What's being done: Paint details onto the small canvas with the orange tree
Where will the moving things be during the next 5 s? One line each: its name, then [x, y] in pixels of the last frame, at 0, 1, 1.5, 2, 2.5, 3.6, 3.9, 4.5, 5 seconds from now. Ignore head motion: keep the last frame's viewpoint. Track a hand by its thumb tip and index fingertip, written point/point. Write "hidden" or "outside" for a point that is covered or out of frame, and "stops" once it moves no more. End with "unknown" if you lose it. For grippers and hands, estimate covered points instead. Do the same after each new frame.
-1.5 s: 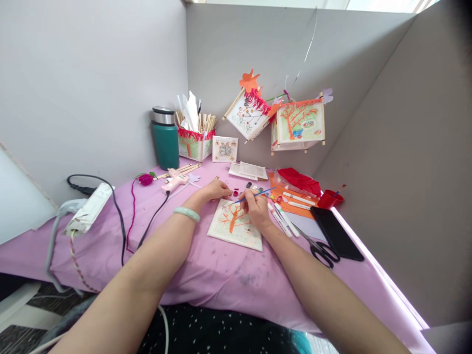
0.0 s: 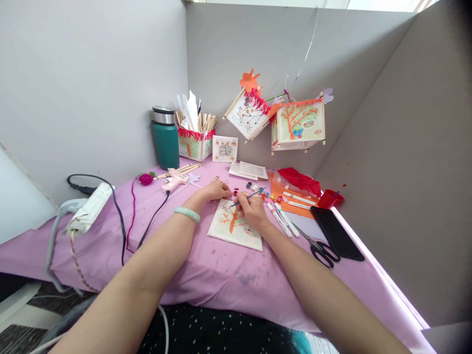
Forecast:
blue paintbrush: [247, 198] [249, 197] [247, 198] [247, 197] [250, 196] [251, 196] [251, 196] [251, 196] [265, 189]
left hand: [234, 195]/[230, 199] [236, 196]/[230, 199] [233, 195]/[230, 199] [234, 196]/[230, 200] [234, 195]/[230, 198] [232, 187]/[230, 190] [228, 185]/[228, 183] stops
right hand: [239, 194]/[235, 204] [240, 193]/[236, 206] [237, 194]/[233, 205] [237, 195]/[235, 207] [240, 193]/[236, 206] [242, 192]/[237, 203] [242, 192]/[237, 204] [242, 191]/[237, 203] [256, 184]/[249, 190]

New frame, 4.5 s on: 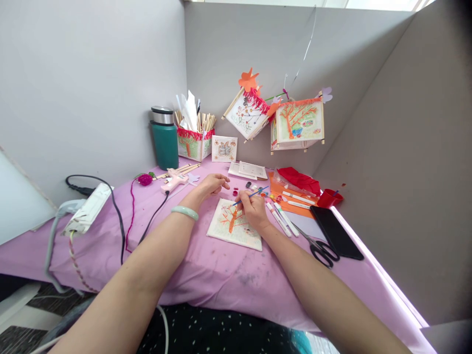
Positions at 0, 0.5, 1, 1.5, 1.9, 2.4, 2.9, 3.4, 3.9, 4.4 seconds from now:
blue paintbrush: [251, 196] [264, 189] [268, 187] [268, 187] [268, 186] [265, 187] [259, 190] [254, 191] [259, 187] [257, 187]
left hand: [226, 183]/[229, 181] [227, 182]/[228, 180] [228, 181]/[230, 179] [230, 183]/[230, 180] [229, 182]/[230, 182] [229, 191]/[230, 191] [231, 194]/[230, 194] [230, 198]/[231, 196] [230, 197]/[232, 197] [230, 193]/[230, 194]
right hand: [241, 191]/[237, 203] [255, 183]/[248, 190] [260, 181]/[255, 186] [256, 182]/[254, 185] [259, 181]/[253, 186] [254, 183]/[253, 186] [247, 189]/[245, 192] [244, 191]/[241, 196] [251, 186]/[247, 190] [251, 186]/[247, 193]

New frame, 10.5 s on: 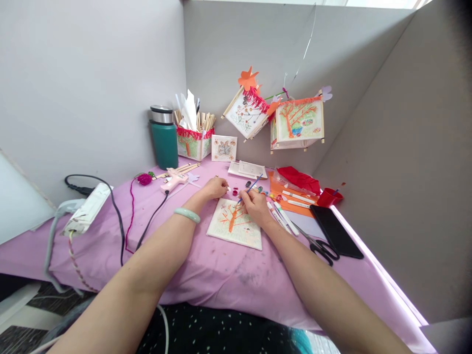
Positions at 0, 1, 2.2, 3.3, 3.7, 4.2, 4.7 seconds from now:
blue paintbrush: [248, 191] [251, 190] [261, 186] stops
left hand: [227, 191]/[228, 190] [226, 190]/[230, 188] [234, 192]/[237, 191] [239, 193]/[241, 193] [242, 192]/[238, 197] [241, 194]/[234, 199] [238, 188]/[236, 194]
right hand: [241, 191]/[241, 199] [244, 189]/[242, 197] [253, 184]/[247, 188] [253, 183]/[248, 186] [253, 182]/[252, 192] [255, 182]/[255, 192] [255, 181]/[252, 187]

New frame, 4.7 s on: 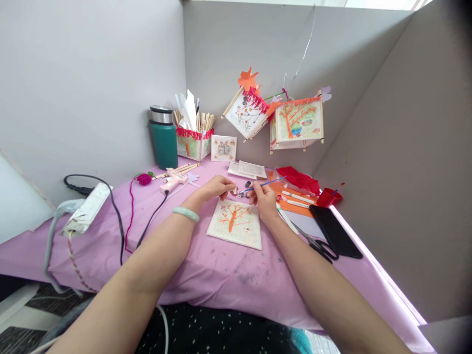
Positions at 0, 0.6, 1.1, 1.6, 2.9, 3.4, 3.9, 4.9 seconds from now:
blue paintbrush: [260, 185] [260, 185] [262, 184] [285, 182] [274, 183] [274, 183] [276, 181] [283, 182]
left hand: [238, 188]/[236, 194] [242, 192]/[236, 198] [242, 190]/[237, 197] [226, 181]/[226, 186] [239, 196]/[238, 194] [229, 179]/[226, 182] [219, 190]/[225, 189] [228, 189]/[232, 192]
right hand: [255, 182]/[252, 187] [252, 183]/[248, 187] [252, 182]/[250, 193] [270, 177]/[268, 188] [264, 179]/[261, 190] [264, 180]/[262, 190] [265, 182]/[260, 187] [273, 182]/[278, 192]

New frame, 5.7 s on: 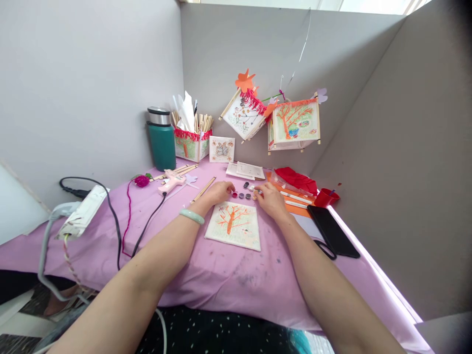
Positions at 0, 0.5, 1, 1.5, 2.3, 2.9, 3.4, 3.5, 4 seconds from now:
left hand: [229, 192]/[235, 191] [228, 194]/[235, 192] [229, 192]/[235, 187] [236, 188]/[236, 189] [237, 187]/[236, 191] stops
right hand: [257, 192]/[255, 190] [254, 198]/[254, 197] [253, 194]/[251, 194] [251, 194]/[252, 198] [248, 195]/[248, 200] [250, 191]/[250, 194] stops

